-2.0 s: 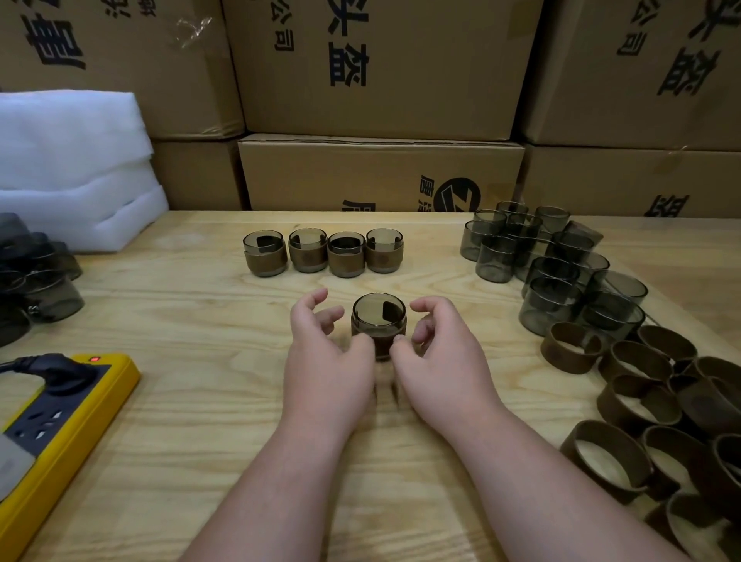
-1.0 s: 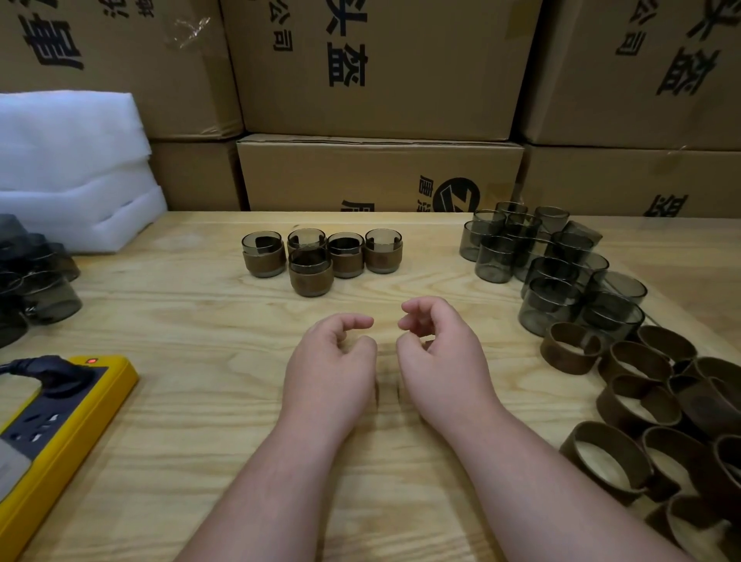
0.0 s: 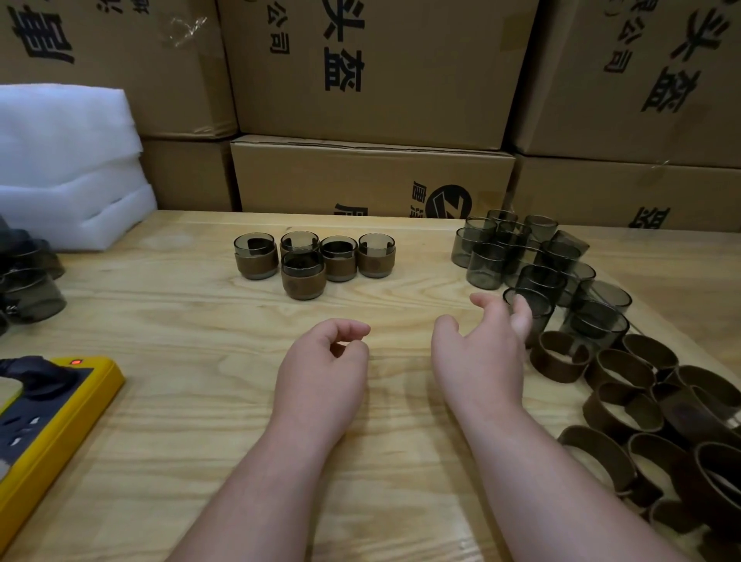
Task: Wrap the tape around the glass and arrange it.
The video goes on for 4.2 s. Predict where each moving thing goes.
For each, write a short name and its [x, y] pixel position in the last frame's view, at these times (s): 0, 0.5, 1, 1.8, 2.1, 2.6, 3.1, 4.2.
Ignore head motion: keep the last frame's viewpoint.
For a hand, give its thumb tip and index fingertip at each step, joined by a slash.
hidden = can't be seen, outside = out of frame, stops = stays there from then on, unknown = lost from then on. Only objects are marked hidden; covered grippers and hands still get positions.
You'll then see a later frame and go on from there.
smoked glass cup: [529, 315] [403, 321] [376, 347] [378, 336] [379, 336] [373, 331] [389, 340] [392, 340]
left hand: [354, 345]/[369, 333] [380, 354]/[379, 315] [410, 372]/[366, 295] [396, 367]/[388, 308] [403, 366]/[391, 308] [398, 361]/[375, 304] [397, 374]/[401, 316] [416, 374]/[395, 288]
right hand: [451, 319]/[470, 295] [409, 315]/[409, 302] [392, 326]/[387, 338] [366, 339]/[369, 304] [362, 345]/[364, 306] [390, 348]/[360, 308] [367, 339]/[381, 316] [384, 313]/[389, 313]

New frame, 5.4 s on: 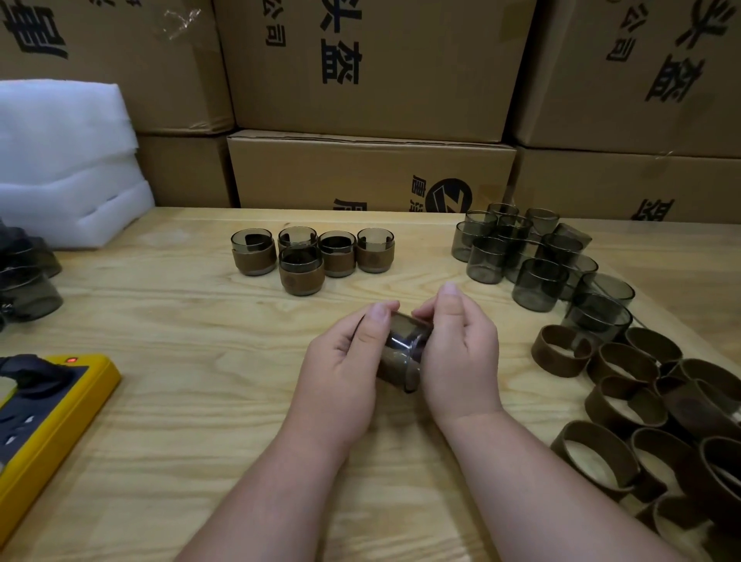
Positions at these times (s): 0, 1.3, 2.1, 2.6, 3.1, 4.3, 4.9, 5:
smoked glass cup: [402, 351] [388, 328] [355, 309] [379, 321] [402, 339] [368, 312] [392, 335] [393, 328]
left hand: [377, 306]/[404, 301] [372, 296]/[382, 282] [323, 280]/[368, 290] [359, 280]/[391, 290] [411, 326]/[384, 305] [397, 340]/[378, 294] [404, 372]/[403, 302] [419, 363]/[398, 299]
right hand: [446, 289]/[417, 319] [424, 282]/[394, 320] [380, 312]/[366, 292] [407, 284]/[384, 317] [437, 285]/[408, 322] [374, 317]/[387, 273] [407, 286]/[399, 312] [417, 288]/[400, 311]

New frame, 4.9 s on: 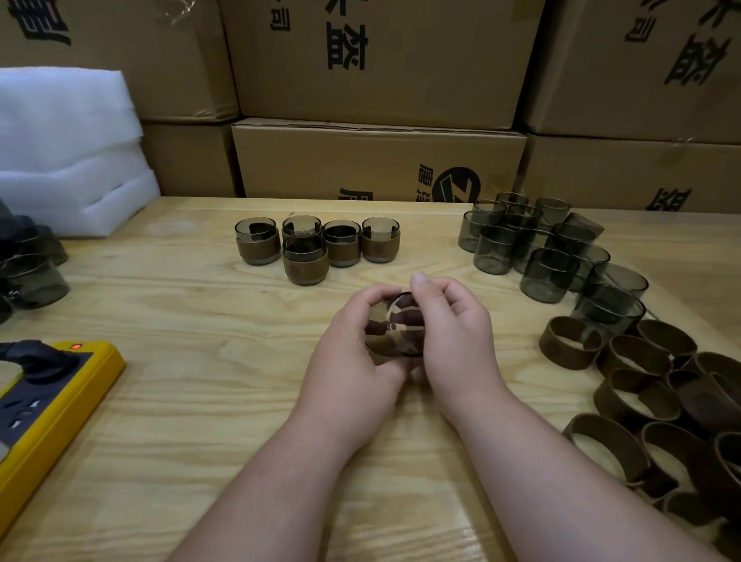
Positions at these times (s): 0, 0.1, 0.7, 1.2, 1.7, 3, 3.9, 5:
smoked glass cup: [396, 324] [397, 317] [377, 304] [381, 305] [400, 324] [406, 341] [345, 314] [405, 333]
left hand: [408, 362]/[407, 291] [423, 353]/[403, 288] [396, 333]/[381, 279] [417, 331]/[396, 282] [422, 359]/[416, 283] [417, 374]/[428, 295] [345, 281]/[318, 267] [409, 316]/[411, 314]
right hand: [412, 275]/[403, 301] [423, 278]/[405, 300] [366, 314]/[374, 281] [406, 301]/[378, 280] [411, 279]/[413, 294] [432, 274]/[428, 311] [355, 306]/[355, 278] [372, 342]/[390, 327]

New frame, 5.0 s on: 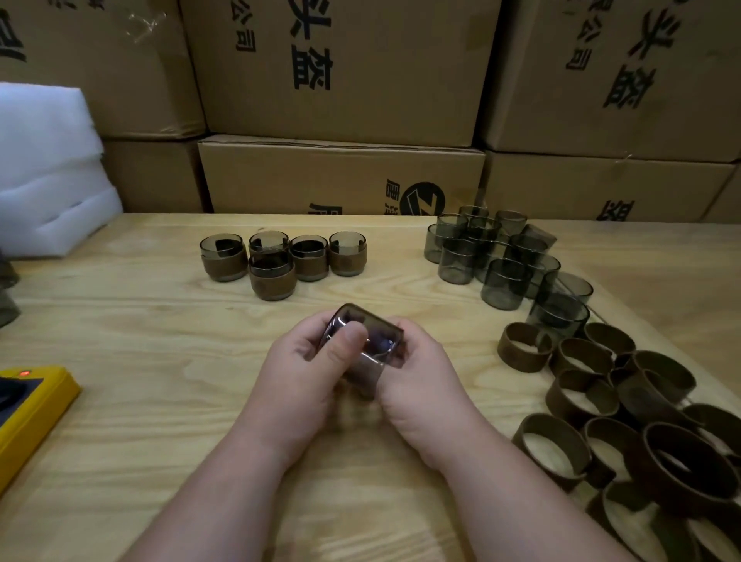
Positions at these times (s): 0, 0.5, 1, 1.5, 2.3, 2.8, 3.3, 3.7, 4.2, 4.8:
smoked glass cup: [362, 345] [366, 348] [316, 326] [369, 359] [365, 360] stops
brown tape band: [524, 346] [524, 346] [524, 346] [506, 338] [417, 310] [354, 308] [356, 314] [356, 320] [361, 327] [363, 334]
left hand: [365, 329]/[371, 327] [361, 328]/[369, 320] [370, 320]/[315, 289] [404, 375]/[373, 311] [360, 331]/[349, 291] [354, 325]/[340, 298] [364, 324]/[349, 302] [368, 324]/[352, 306] [362, 348]/[368, 311] [354, 347]/[377, 328]
right hand: [333, 355]/[353, 339] [344, 349]/[375, 311] [414, 325]/[437, 290] [425, 330]/[448, 310] [392, 306]/[407, 318] [356, 341]/[361, 309] [366, 335]/[373, 290] [367, 338]/[372, 297] [374, 344]/[377, 317] [384, 345]/[380, 327]

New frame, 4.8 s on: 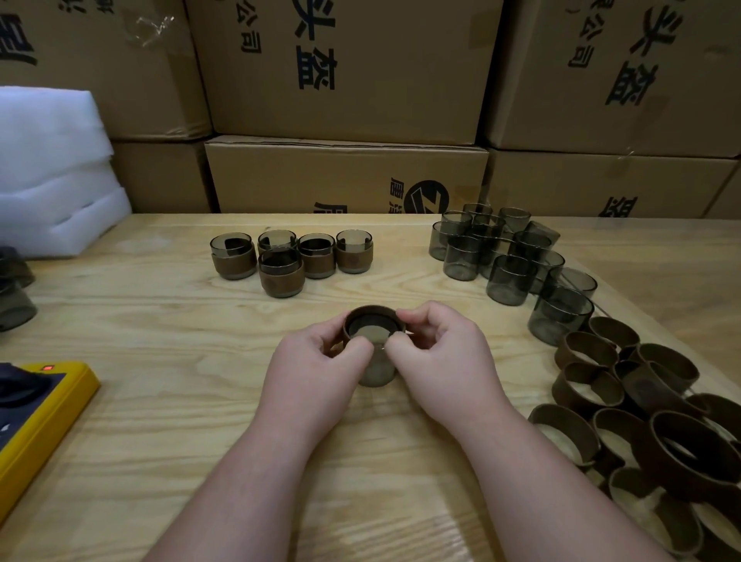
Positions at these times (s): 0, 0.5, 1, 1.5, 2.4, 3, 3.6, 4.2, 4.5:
smoked glass cup: [375, 350] [381, 333] [375, 314] [376, 315] [376, 316] [384, 326] [368, 328] [372, 332] [361, 329]
brown tape band: [374, 327] [381, 332] [375, 322] [376, 322] [376, 324] [381, 326] [364, 322] [369, 330] [344, 328]
left hand: [365, 340]/[388, 321] [346, 314]/[377, 321] [351, 302]/[331, 288] [346, 304]/[331, 289] [350, 314]/[346, 300] [365, 321]/[378, 309] [356, 313]/[343, 292] [350, 310]/[379, 314] [323, 301]/[373, 312]
right hand: [394, 338]/[390, 321] [351, 361]/[384, 296] [390, 305]/[385, 286] [409, 302]/[386, 299] [409, 307]/[388, 299] [393, 312]/[391, 297] [350, 338]/[370, 298] [384, 316]/[376, 293] [361, 340]/[367, 287]

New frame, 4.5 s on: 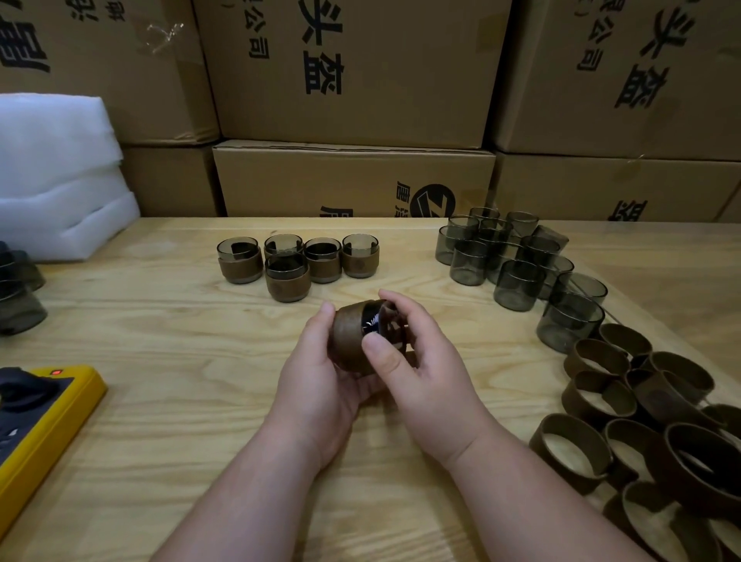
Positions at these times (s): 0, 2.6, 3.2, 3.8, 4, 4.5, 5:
smoked glass cup: [368, 336] [384, 363] [368, 332] [329, 280] [312, 277] [298, 279] [298, 279]
brown tape band: [351, 336] [378, 375] [371, 344] [330, 290] [312, 286] [299, 288] [299, 288]
left hand: [330, 307]/[379, 318] [368, 331]/[401, 363] [362, 302]/[317, 280] [269, 305]/[289, 298] [266, 301]/[289, 295] [266, 301]/[287, 298] [277, 305]/[295, 302]
right hand: [368, 348]/[374, 294] [371, 328]/[372, 344] [342, 359]/[369, 297] [316, 291]/[351, 252] [299, 290]/[331, 249] [322, 282]/[340, 261] [441, 290]/[471, 264]

